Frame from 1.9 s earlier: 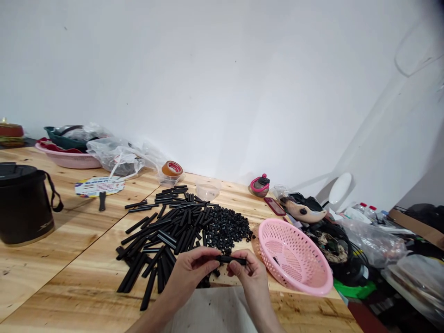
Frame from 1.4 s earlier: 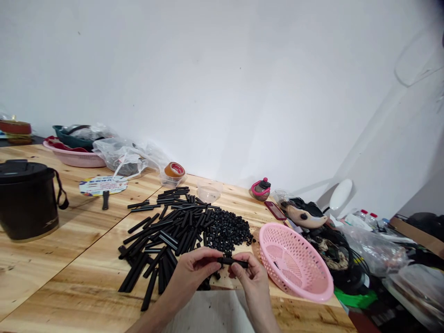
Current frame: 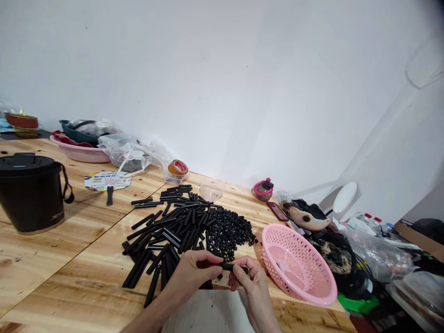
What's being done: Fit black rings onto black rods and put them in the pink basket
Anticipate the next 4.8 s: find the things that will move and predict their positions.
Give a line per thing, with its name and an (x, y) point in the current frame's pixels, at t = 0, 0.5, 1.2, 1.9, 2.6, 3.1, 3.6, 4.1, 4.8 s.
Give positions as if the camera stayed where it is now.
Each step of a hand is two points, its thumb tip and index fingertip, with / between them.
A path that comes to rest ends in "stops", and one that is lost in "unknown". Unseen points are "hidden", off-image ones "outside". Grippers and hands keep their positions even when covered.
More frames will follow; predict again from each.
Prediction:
black rod: (229, 266) (226, 266) (225, 264) (227, 265) (231, 273) (238, 272) (251, 301) outside (257, 317)
left hand: (223, 270)/(224, 263) (218, 271)/(219, 266) (221, 269)/(224, 266) (225, 268)/(228, 266) (225, 272)/(223, 272) (229, 272)/(227, 270) (244, 301)/(241, 312) (233, 304)/(230, 318) (226, 287)/(228, 284)
right hand: (235, 265)/(232, 270) (234, 268)/(231, 269) (234, 266)/(233, 268) (235, 266)/(233, 267) (234, 266)/(234, 274) (238, 263)/(238, 270) (234, 288)/(235, 286) (233, 312)/(226, 305) (245, 286)/(240, 288)

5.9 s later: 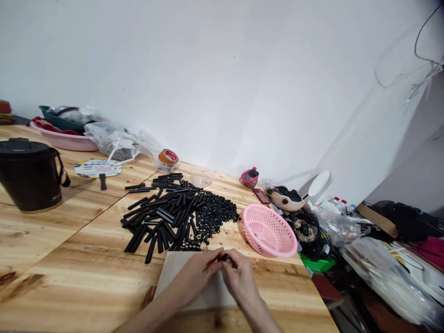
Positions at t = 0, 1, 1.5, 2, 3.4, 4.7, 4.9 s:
black rod: (224, 258) (254, 228) stops
black rod: hidden hidden (203, 219) (214, 232) stops
small black ring: hidden hidden (212, 236) (225, 227) (224, 229) (223, 231) (222, 232)
left hand: (223, 262)/(230, 254) (192, 227)/(201, 230) (207, 220)/(208, 219) (217, 228)/(218, 223) (216, 236)/(223, 227) (217, 232)/(222, 230) (217, 231)/(222, 232)
right hand: (223, 261)/(220, 260) (244, 234)/(237, 226) (218, 240)/(210, 237) (227, 229)/(227, 225) (225, 232)/(227, 226) (227, 233)/(224, 232) (226, 234)/(223, 232)

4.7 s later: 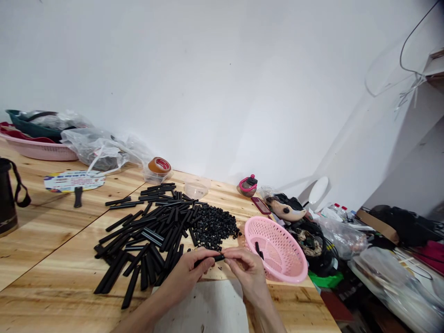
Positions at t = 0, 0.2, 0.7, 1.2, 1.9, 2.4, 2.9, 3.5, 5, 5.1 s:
left hand: (216, 258)/(222, 253) (216, 257)/(221, 256) (215, 256)/(219, 255) (214, 259)/(223, 253) (212, 262)/(223, 255) (213, 261)/(223, 257) (212, 262)/(223, 257) (212, 262)/(222, 259) (208, 265)/(217, 263) (207, 264)/(216, 263)
right hand: (228, 259)/(224, 258) (227, 260)/(224, 258) (225, 260)/(222, 257) (224, 259)/(226, 253) (225, 262)/(227, 257) (225, 262)/(226, 257) (225, 263)/(225, 258) (223, 264)/(225, 258) (222, 265)/(220, 267) (221, 264)/(219, 268)

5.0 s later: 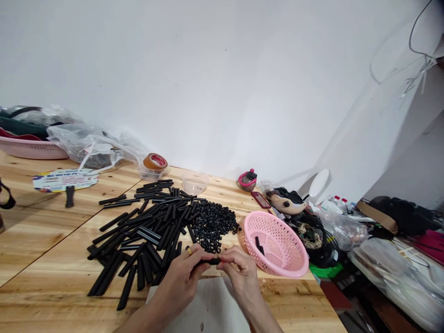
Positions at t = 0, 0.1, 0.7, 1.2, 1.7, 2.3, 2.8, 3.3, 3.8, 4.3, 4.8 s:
black rod: (210, 261) (210, 261) (206, 247) (211, 272) (213, 271) (209, 280) (221, 270) (248, 250) (269, 234) stops
black rod: hidden hidden hidden hidden hidden hidden hidden hidden (194, 244) (212, 262) (211, 257)
small black ring: hidden hidden hidden hidden hidden hidden hidden hidden (216, 251) (222, 248) (227, 249)
left hand: (206, 264)/(215, 261) (205, 263)/(214, 261) (214, 250)/(215, 247) (225, 288)/(221, 292) (223, 290)/(224, 303) (224, 295)/(217, 309) (232, 267)/(234, 285) (198, 248)/(198, 241) (197, 244)/(198, 247) (218, 259)/(216, 260) (220, 258)/(220, 257)
right hand: (220, 263)/(218, 266) (220, 262)/(217, 266) (231, 248)/(223, 245) (216, 282)/(216, 269) (219, 285)/(216, 279) (211, 282)/(216, 282) (224, 283)/(223, 266) (260, 244)/(254, 234) (223, 256)/(214, 253) (221, 253)/(225, 238) (226, 253)/(236, 233)

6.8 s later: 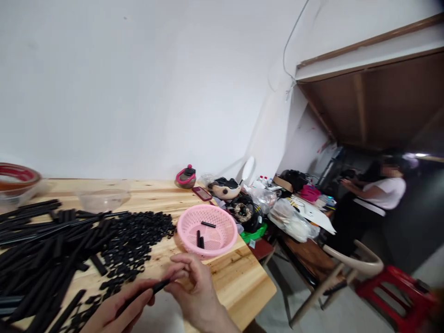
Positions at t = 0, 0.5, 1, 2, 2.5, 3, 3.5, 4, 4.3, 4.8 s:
black rod: (144, 295) (177, 295) (162, 294) (139, 286) (138, 288) (134, 293) (134, 297) (134, 291) (136, 290) (132, 292)
right hand: (163, 292)/(172, 261) (195, 297)/(201, 268) (181, 294)/(191, 258) (163, 277)/(174, 244) (162, 280)/(168, 246) (161, 285)/(160, 252) (163, 288)/(154, 261) (159, 280)/(161, 253) (160, 277)/(160, 254) (156, 279)/(146, 278)

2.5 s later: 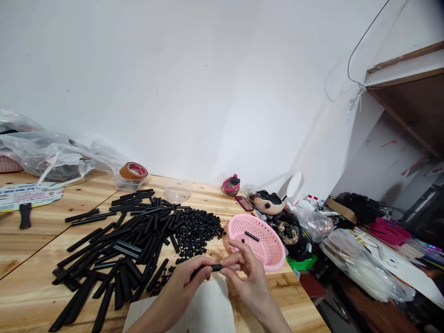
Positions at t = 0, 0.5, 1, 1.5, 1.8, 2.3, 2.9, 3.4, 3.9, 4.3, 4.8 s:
left hand: (212, 266)/(218, 271) (212, 269)/(216, 275) (214, 271)/(216, 280) (212, 267)/(210, 282) (211, 263)/(204, 282) (208, 262)/(206, 282) (210, 263)/(210, 279) (210, 262)/(200, 283) (208, 258)/(200, 279) (209, 259)/(199, 281) (209, 258)/(201, 277)
right hand: (224, 270)/(229, 242) (224, 274)/(225, 245) (225, 277)/(221, 251) (222, 269)/(225, 246) (223, 267)/(224, 247) (222, 267)/(216, 263) (219, 269)/(215, 267) (215, 271)/(217, 264) (216, 267)/(215, 263) (217, 270)/(214, 268) (215, 264)/(215, 260)

